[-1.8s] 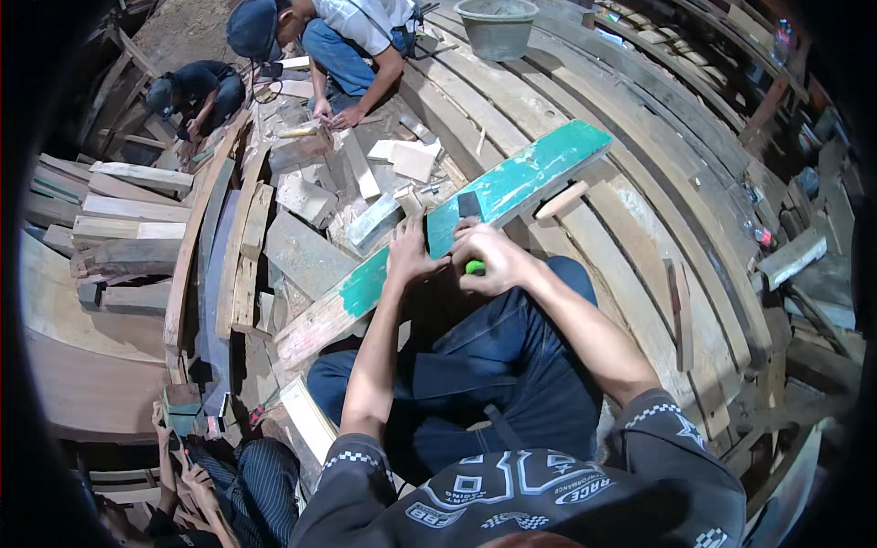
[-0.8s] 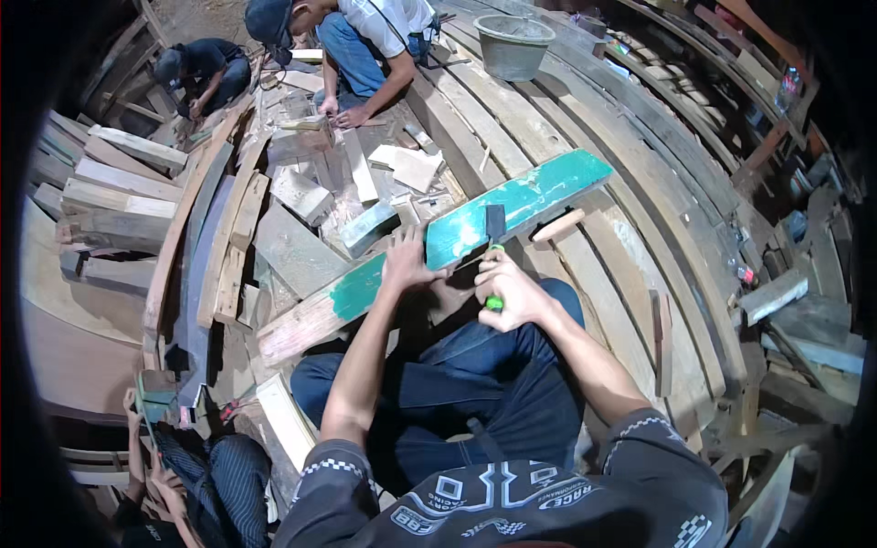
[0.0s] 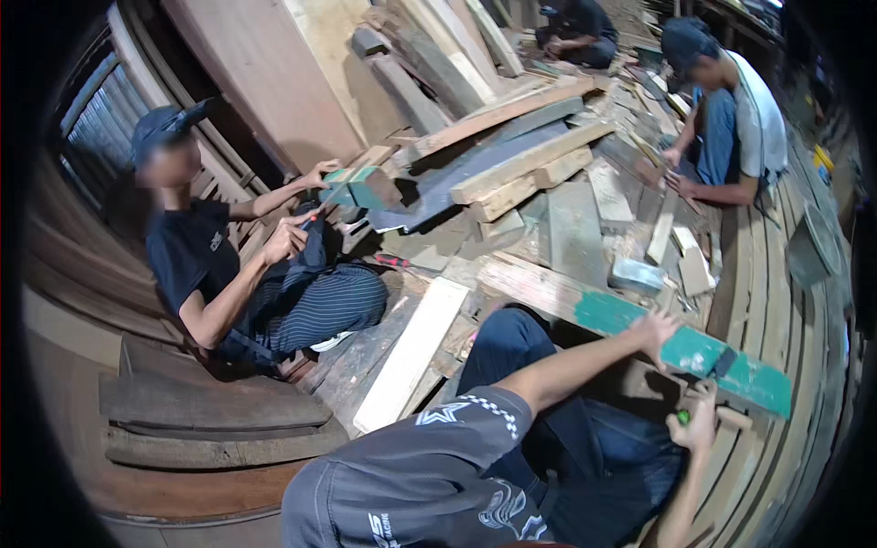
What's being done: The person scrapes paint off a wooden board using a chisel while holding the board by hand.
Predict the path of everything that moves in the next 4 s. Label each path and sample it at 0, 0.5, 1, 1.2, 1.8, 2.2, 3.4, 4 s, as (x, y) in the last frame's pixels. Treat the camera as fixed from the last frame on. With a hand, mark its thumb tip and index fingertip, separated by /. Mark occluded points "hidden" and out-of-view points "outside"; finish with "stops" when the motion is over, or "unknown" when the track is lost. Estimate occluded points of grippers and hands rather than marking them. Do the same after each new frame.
green-painted wooden board: (644, 326) (653, 334) (666, 342) (670, 336) (661, 336) (659, 345) (644, 338) (649, 342)
green-handled chisel: (702, 389) (739, 372) stops
narrow brown sanding block: outside outside outside outside (684, 543) (706, 399) (680, 351) (669, 348)
left hand: (656, 373)/(680, 317) (652, 366)/(671, 315) (643, 358)/(669, 311) (643, 352)/(669, 306) (635, 349)/(664, 303) (630, 369)/(665, 303) (610, 365)/(642, 301) (612, 361)/(641, 299)
right hand: (683, 415)/(690, 407) (679, 426)/(692, 413) outside outside outside (679, 427)/(700, 421) (676, 383)/(697, 353) (664, 379)/(687, 352)

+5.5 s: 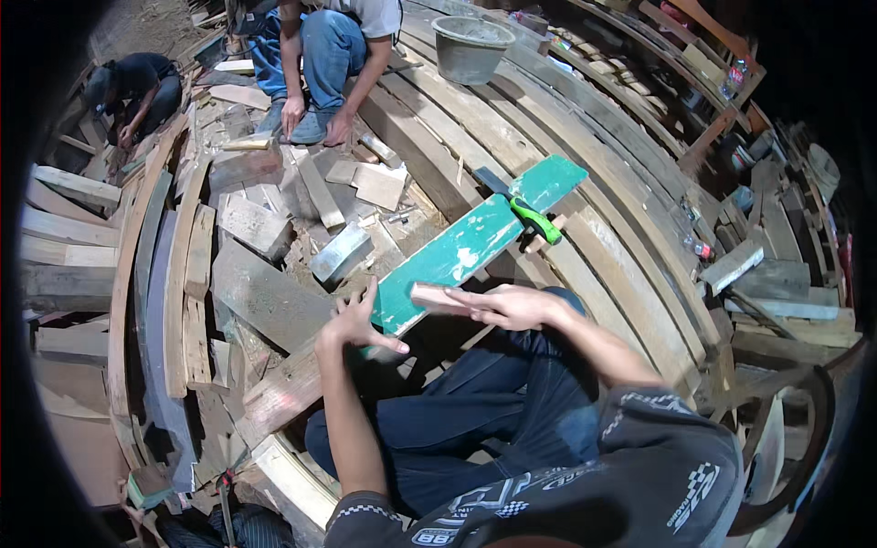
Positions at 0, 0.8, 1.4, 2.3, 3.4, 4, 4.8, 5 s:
green-handled chisel: (517, 205) (517, 205) (517, 205) (517, 205) (517, 205) (523, 173) (459, 258) (445, 260)
narrow brown sanding block: (449, 300) (516, 215) (526, 208) (493, 252) (601, 239) (615, 263) (631, 295) (631, 295)
left hand: (402, 358)/(369, 279) (402, 355)/(370, 277) (404, 354)/(371, 275) (374, 351)/(358, 276) (474, 257)/(459, 224) (395, 270)/(382, 252) (357, 248)/(359, 252) (370, 253)/(369, 254)
right hand: (483, 306)/(457, 276) (513, 249)/(503, 209) (523, 243)/(513, 208) (521, 252)/(500, 223) (590, 242)/(596, 217) (520, 177)/(518, 175) (517, 257)/(481, 257) (509, 257)/(470, 261)

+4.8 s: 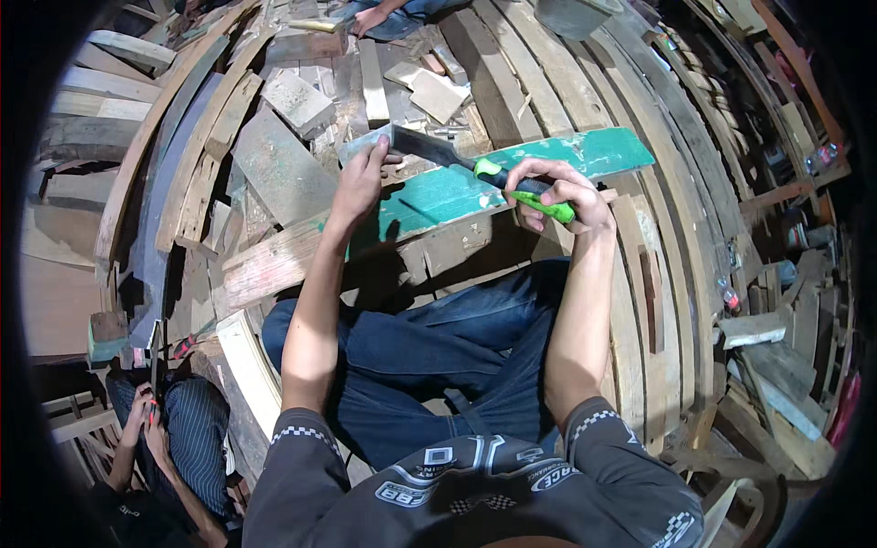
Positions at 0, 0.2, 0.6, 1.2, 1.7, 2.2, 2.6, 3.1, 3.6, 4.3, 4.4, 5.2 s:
green-painted wooden board: (430, 200) (430, 200) (430, 200) (430, 200) (430, 200) (430, 200) (430, 200) (430, 200) (430, 200) (430, 200) (430, 200) (452, 197)
green-handled chisel: (484, 170) (471, 176) (474, 185) (488, 186) (492, 197) (489, 206) (513, 187) (650, 131) (505, 239) (484, 246) (478, 249) (499, 251)
left hand: (386, 143)/(389, 150) (398, 152)/(398, 155) (393, 159)/(393, 160) (377, 161)/(389, 159) (361, 175)/(381, 171) (361, 198)/(383, 183) (378, 169)/(394, 154) (378, 154)/(392, 147) (450, 208)/(449, 221) (485, 219)/(481, 239) (481, 221)/(475, 237) (475, 218)/(463, 161)
right hand: (550, 200)/(511, 188) (541, 198)/(498, 188) (526, 226)/(490, 190) (551, 222)/(518, 184) (559, 229)/(524, 190) (562, 235)/(518, 193) (582, 220)/(552, 178) (663, 198)/(645, 152) (500, 293)/(500, 273) (462, 335)/(470, 283) (455, 338)/(465, 285) (473, 359)/(481, 303)

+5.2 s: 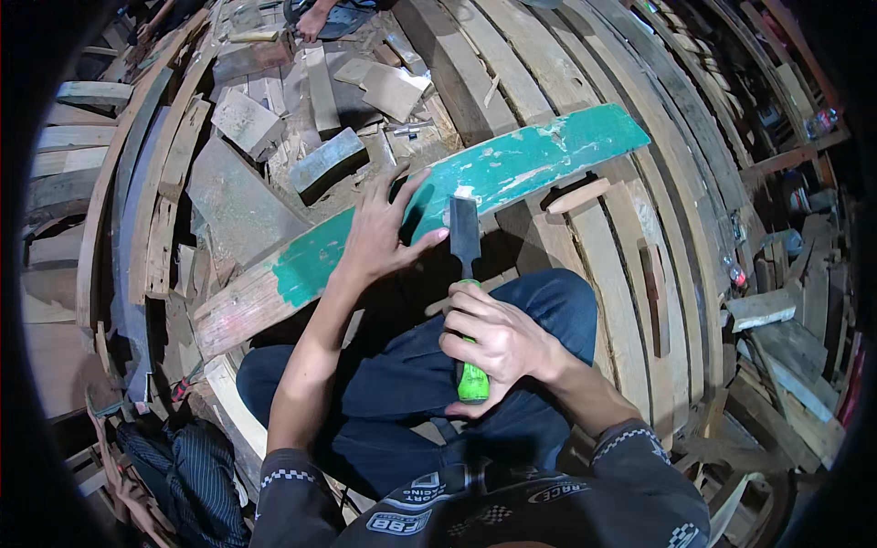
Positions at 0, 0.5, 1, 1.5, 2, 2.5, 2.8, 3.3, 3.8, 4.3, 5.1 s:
green-painted wooden board: (419, 208) (426, 204) (433, 204) (448, 216) (446, 217) (447, 217) (444, 216) (457, 218) (443, 205) (431, 193) (422, 223)
green-handled chisel: (469, 285) (474, 276) (483, 282) (482, 309) (481, 308) (480, 303) (480, 276) (480, 276) (472, 262) (474, 251) (490, 278)
left hand: (444, 234)/(423, 169) (459, 251)/(414, 163) (463, 262)/(420, 168) (466, 283)/(429, 182) (467, 284)/(429, 181) (466, 281)/(432, 180) (465, 265)/(428, 180) (426, 278)/(391, 190) (360, 294)/(315, 205) (354, 278)/(311, 202) (388, 269)/(352, 205)
right hand: (452, 404)/(454, 345) (451, 386)/(459, 341) (457, 361)/(469, 351) (466, 392)/(469, 376) (480, 412)/(458, 377) (459, 423)/(464, 376) (457, 371)/(464, 356) (453, 384)/(469, 347) (436, 354)/(445, 318) (437, 333)/(439, 297) (454, 369)/(462, 328)

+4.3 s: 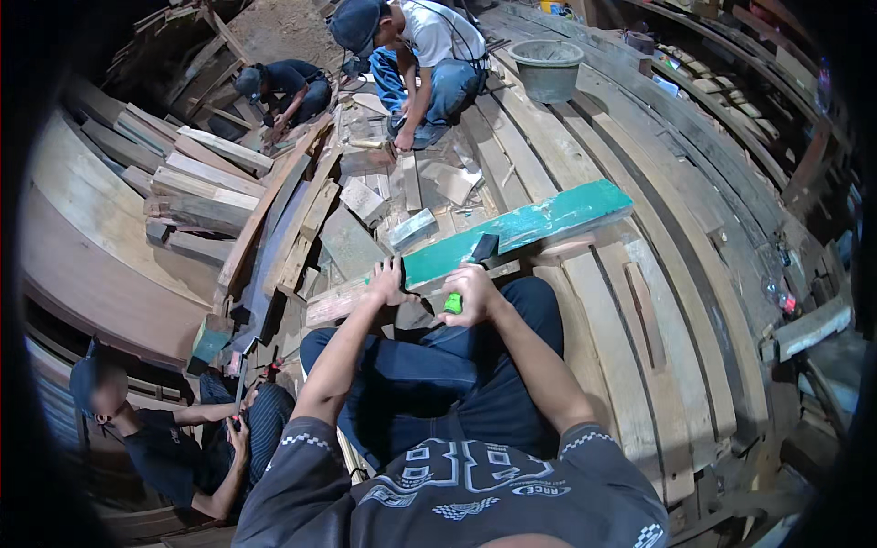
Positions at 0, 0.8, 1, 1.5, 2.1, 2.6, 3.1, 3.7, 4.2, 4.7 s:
green-painted wooden board: (469, 249) (461, 265) (458, 270) (466, 265) (466, 268) (463, 268) (463, 275) (464, 269) (469, 270) (475, 272)
green-handled chisel: (470, 269) (481, 287) (476, 295) (470, 294) (463, 301) (465, 299) (461, 296) (456, 282) (457, 302) (454, 311)
left hand: (415, 305)/(394, 252) (439, 300)/(418, 255) (446, 308)/(421, 256) (475, 292)/(458, 242) (471, 289)/(459, 242) (475, 291)/(459, 243) (478, 297)/(461, 248) (472, 292)/(458, 246) (468, 303)/(459, 247) (460, 304)/(455, 248)
right hand: (444, 320)/(448, 297) (453, 349)/(465, 324) (454, 357)/(464, 332) (445, 362)/(457, 335) (433, 369)/(444, 343) (444, 362)/(452, 338) (445, 353)/(453, 330) (438, 334)/(447, 313) (438, 368)/(446, 343) (424, 390)/(434, 360)

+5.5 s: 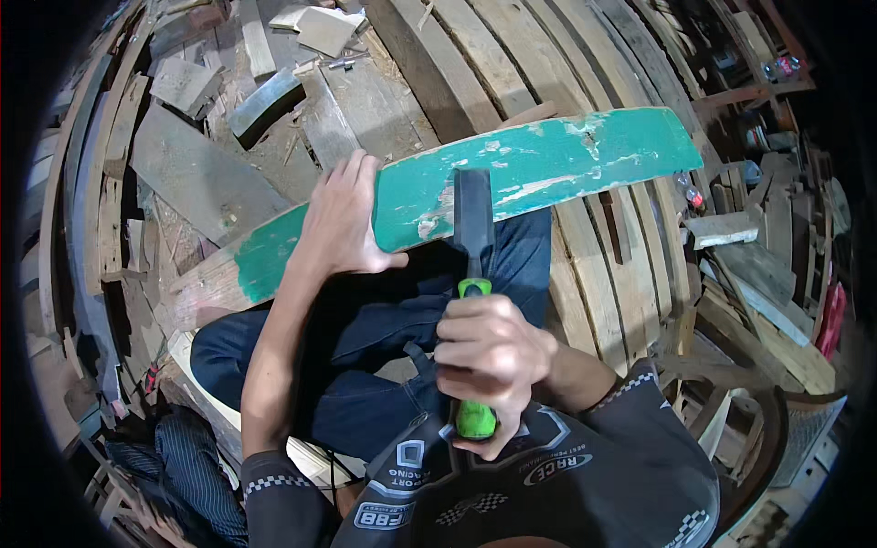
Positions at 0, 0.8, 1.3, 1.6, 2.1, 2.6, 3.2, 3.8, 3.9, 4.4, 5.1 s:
green-handled chisel: (474, 282) (464, 306) (461, 311) (459, 313) (453, 309) (481, 284) (490, 274) (493, 288) (475, 298) (496, 266) (479, 291)
right hand: (460, 428)/(478, 372) (476, 418)/(453, 390) (460, 423)/(468, 396) (454, 414)/(456, 391) (441, 401)/(441, 380) (467, 395)/(471, 368) (470, 399)/(479, 358) (473, 420)/(495, 372) (465, 419)/(483, 378) (468, 401)/(479, 357) (476, 410)/(482, 366)

